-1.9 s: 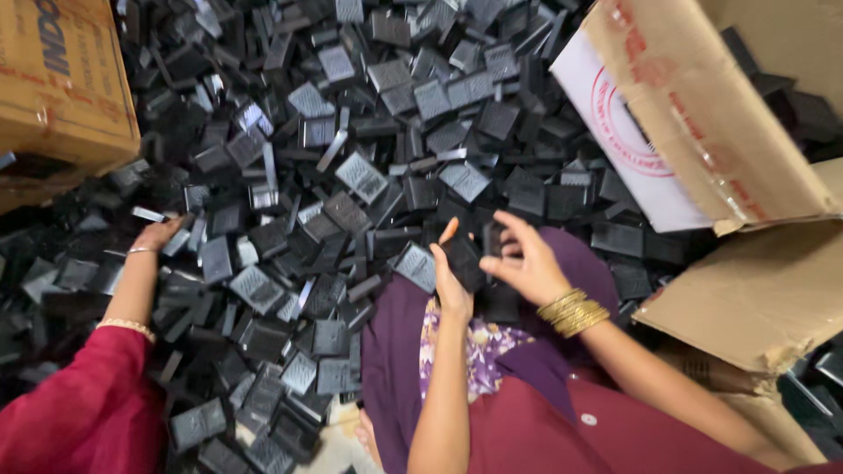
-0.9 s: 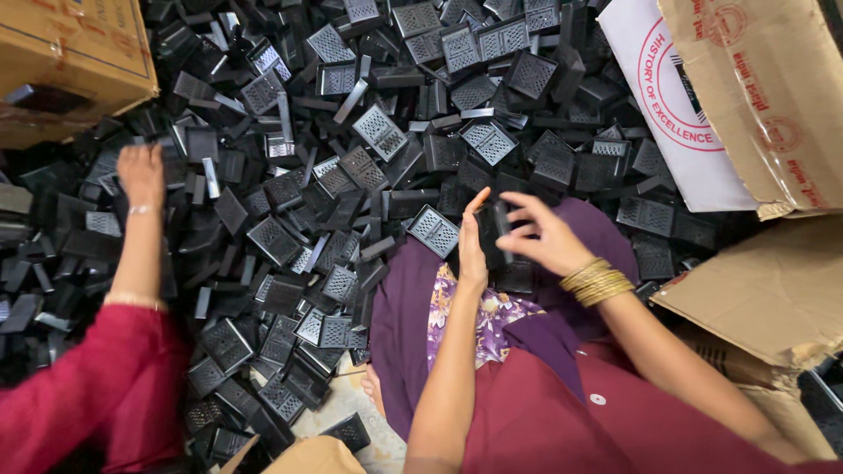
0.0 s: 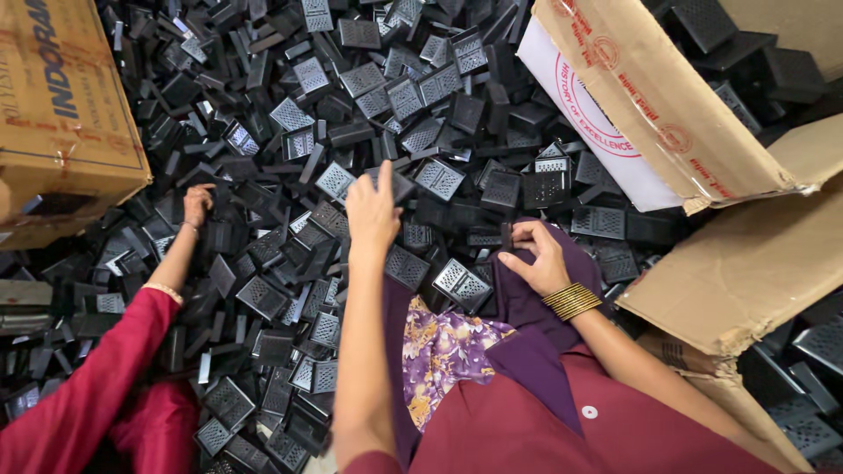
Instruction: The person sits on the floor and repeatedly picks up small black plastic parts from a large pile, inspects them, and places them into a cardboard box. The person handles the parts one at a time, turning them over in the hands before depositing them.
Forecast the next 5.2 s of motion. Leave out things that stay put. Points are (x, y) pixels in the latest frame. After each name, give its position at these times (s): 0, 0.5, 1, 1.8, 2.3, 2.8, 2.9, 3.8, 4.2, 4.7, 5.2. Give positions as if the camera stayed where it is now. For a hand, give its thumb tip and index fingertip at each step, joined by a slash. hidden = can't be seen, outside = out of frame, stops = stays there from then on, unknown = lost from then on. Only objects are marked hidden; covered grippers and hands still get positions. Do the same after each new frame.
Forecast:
black plastic case half: (508, 238) (480, 225) (425, 287) (434, 289) (437, 285) (413, 295) (413, 293) hidden hidden hidden hidden
black plastic case half: (394, 184) (413, 280) (422, 289) (429, 292) (435, 287) (413, 297) (412, 295) hidden hidden hidden hidden
black plastic case half: hidden hidden hidden hidden hidden hidden hidden (483, 235) (454, 258) (490, 234) (463, 241)
black plastic case half: hidden hidden hidden hidden hidden hidden hidden hidden hidden (397, 245) (416, 246)
left hand: (399, 208)/(385, 162) (370, 266)/(393, 238) (394, 280)/(410, 252) (403, 280)/(413, 254) (389, 275)/(409, 266) (355, 293)/(392, 292) (353, 291)/(391, 289) (412, 255)/(405, 247) (445, 256)/(446, 230) (404, 237)/(387, 235) (400, 238)/(404, 242)
right hand: (503, 256)/(515, 234) (481, 255)/(490, 212) (426, 314)/(421, 258) (430, 315)/(422, 265) (444, 297)/(443, 273) (421, 308)/(416, 292) (426, 306)/(421, 289) (486, 259)/(490, 217) (458, 287)/(451, 239) (491, 258)/(498, 229) (466, 271)/(471, 236)

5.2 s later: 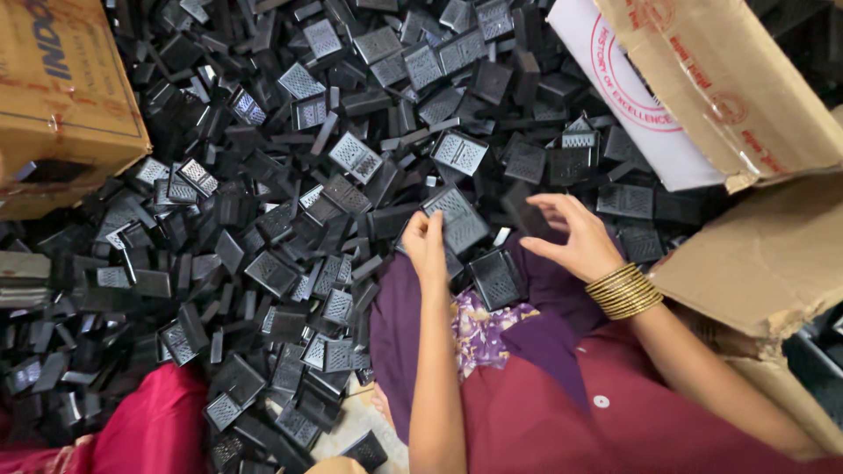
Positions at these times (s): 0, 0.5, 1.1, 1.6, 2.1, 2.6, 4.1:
black plastic case half: (524, 211) (504, 233) (491, 259) (490, 258) (488, 258) (464, 281) hidden
black plastic case half: (457, 220) (481, 253) (482, 264) (481, 263) (480, 262) (461, 284) hidden
left hand: (440, 210)/(443, 215) (449, 243)/(466, 216) (450, 248)/(467, 220) (451, 248)/(468, 220) (446, 251)/(467, 222) (401, 266)/(435, 281) (355, 247)/(376, 232)
right hand: (528, 246)/(534, 205) (513, 264)/(515, 216) (495, 291)/(488, 234) (493, 288)/(486, 231) (489, 294)/(485, 234) (479, 305)/(472, 273) (427, 124)/(416, 109)

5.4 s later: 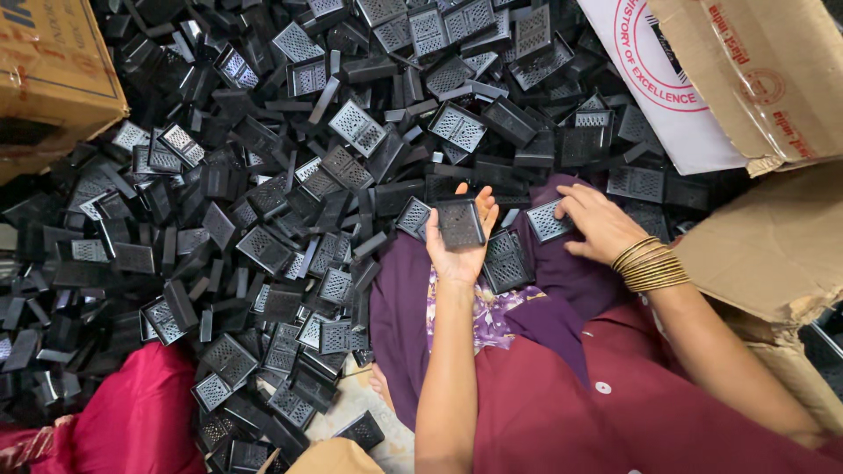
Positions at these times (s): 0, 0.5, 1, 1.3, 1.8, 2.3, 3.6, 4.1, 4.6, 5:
black plastic case half: (460, 224) (476, 217) (475, 218) (479, 222) (478, 249) (478, 258) hidden hidden hidden hidden
black plastic case half: (549, 220) (495, 197) (484, 212) (487, 217) (482, 247) (482, 256) hidden hidden hidden hidden
black plastic case half: hidden hidden hidden hidden hidden hidden (424, 21) (462, 204) (463, 245) (484, 235)
black plastic case: hidden hidden hidden hidden hidden hidden hidden (585, 103) outside hidden
left hand: (433, 207)/(463, 183) (454, 204)/(467, 177) (454, 207)/(466, 180) (462, 211)/(473, 185) (423, 225)/(454, 236) (421, 231)/(437, 244) (396, 168)/(399, 163) (423, 188)/(447, 169) (421, 224)/(453, 207) (435, 217)/(468, 193)
right hand: (568, 246)/(563, 213) (497, 229)/(502, 173) (483, 238)/(485, 182) (484, 245)/(485, 188) (494, 263)/(487, 236) (494, 269)/(491, 249) (421, 27)/(427, 14) (582, 142)/(589, 86) (762, 13)/outside (503, 243)/(500, 216)

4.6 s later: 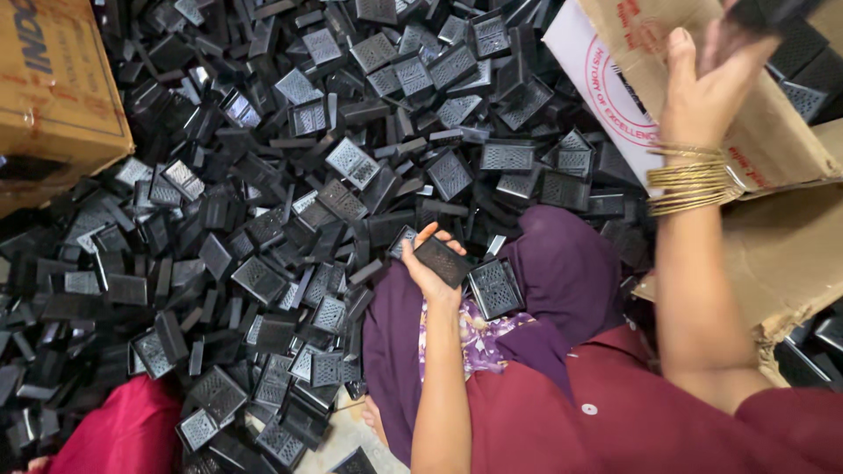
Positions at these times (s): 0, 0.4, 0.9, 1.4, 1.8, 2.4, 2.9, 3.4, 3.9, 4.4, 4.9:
black plastic case half: (443, 261) (460, 250) (540, 223) (534, 226) (535, 221) (494, 226) (488, 233) (483, 236) (484, 241) (473, 271) (468, 270)
black plastic case half: hidden hidden hidden (411, 141) (416, 134) (457, 237) (475, 238) (472, 241) (474, 245) (471, 273) (466, 273)
left hand: (403, 241)/(432, 225) (414, 234)/(445, 212) (363, 252)/(347, 240) (403, 160)/(391, 132) (418, 138)/(413, 123) (431, 222)/(452, 197) (451, 230)/(456, 201) (450, 232)/(454, 204) (451, 234)/(456, 205) (416, 250)/(445, 266) (414, 253)/(440, 272)
right hand: (678, 55)/outside (478, 257)/(475, 232) (557, 251)/(563, 222) (548, 255)/(557, 235) (548, 249)/(557, 223) (507, 255)/(496, 211) (491, 259)/(490, 207) (487, 261)/(484, 211) (483, 272)/(482, 222) (485, 293)/(477, 254) (486, 287)/(486, 270)

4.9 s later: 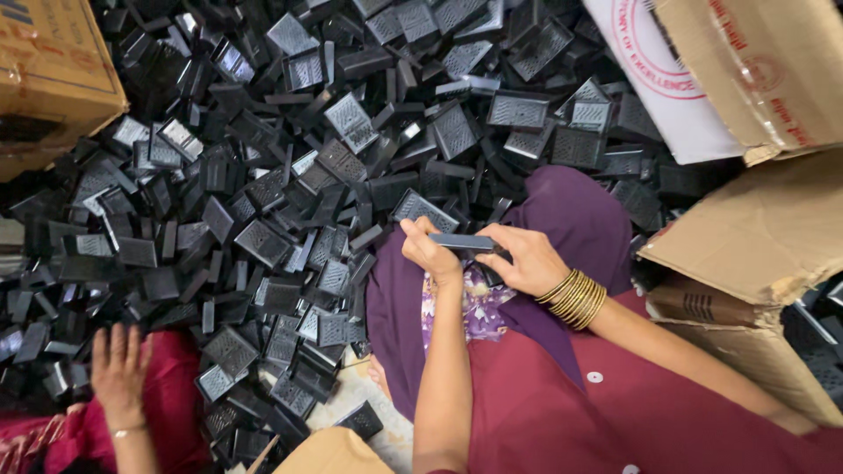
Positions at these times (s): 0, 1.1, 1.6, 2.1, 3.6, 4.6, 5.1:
black plastic case half: hidden (358, 29) (405, 117) (439, 204) (429, 185) (429, 202) (430, 200)
left hand: (406, 222)/(434, 242) (367, 168)/(387, 166) (375, 162)/(395, 139) (431, 184)/(440, 162) (400, 178)/(420, 154) (400, 189)/(420, 165) (403, 190)/(418, 165)
right hand: (479, 259)/(480, 241) (345, 45)/(352, 4) (418, 132)/(423, 104) (450, 235)/(452, 201) (429, 210)/(427, 153) (431, 225)/(428, 173) (432, 224)/(427, 172)

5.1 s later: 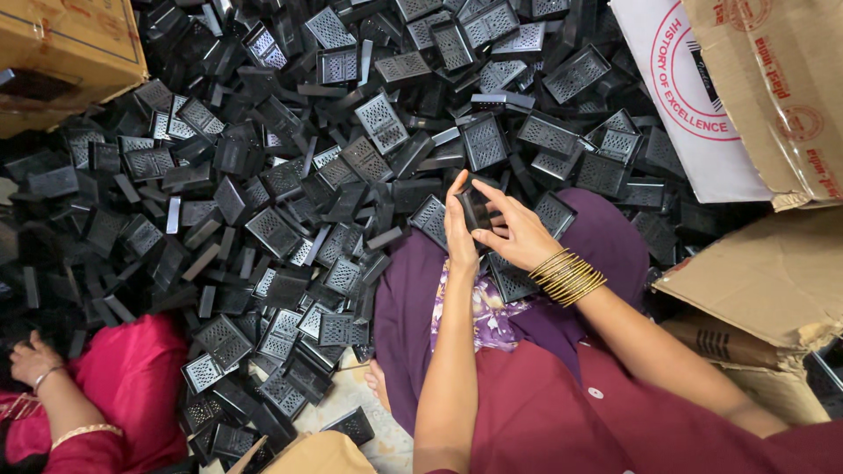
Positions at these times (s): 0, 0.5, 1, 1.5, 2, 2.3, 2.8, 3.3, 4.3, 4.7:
black plastic case half: (474, 211) (472, 212) (479, 216) (492, 228) (462, 249) (466, 249) (748, 68) hidden hidden hidden
black plastic case half: hidden hidden hidden hidden hidden hidden hidden (499, 68) (475, 208) (457, 210)
black plastic case half: hidden hidden hidden hidden hidden hidden hidden hidden (484, 192) (579, 182)
left hand: (447, 197)/(463, 174) (444, 199)/(464, 177) (448, 202)/(465, 180) (468, 203)/(455, 182) (404, 225)/(443, 242) (412, 225)/(440, 245) (412, 220)/(436, 205) (410, 194)/(431, 192) (456, 195)/(469, 172) (419, 198)/(450, 170)
right hand: (475, 237)/(476, 181) (471, 235)/(474, 180) (475, 243)/(476, 190) (488, 258)/(491, 197) (479, 271)/(479, 245) (487, 268)/(487, 249) (703, 126)/(646, 109) (497, 90)/(490, 57) (489, 213)/(494, 201) (587, 190)/(598, 169)

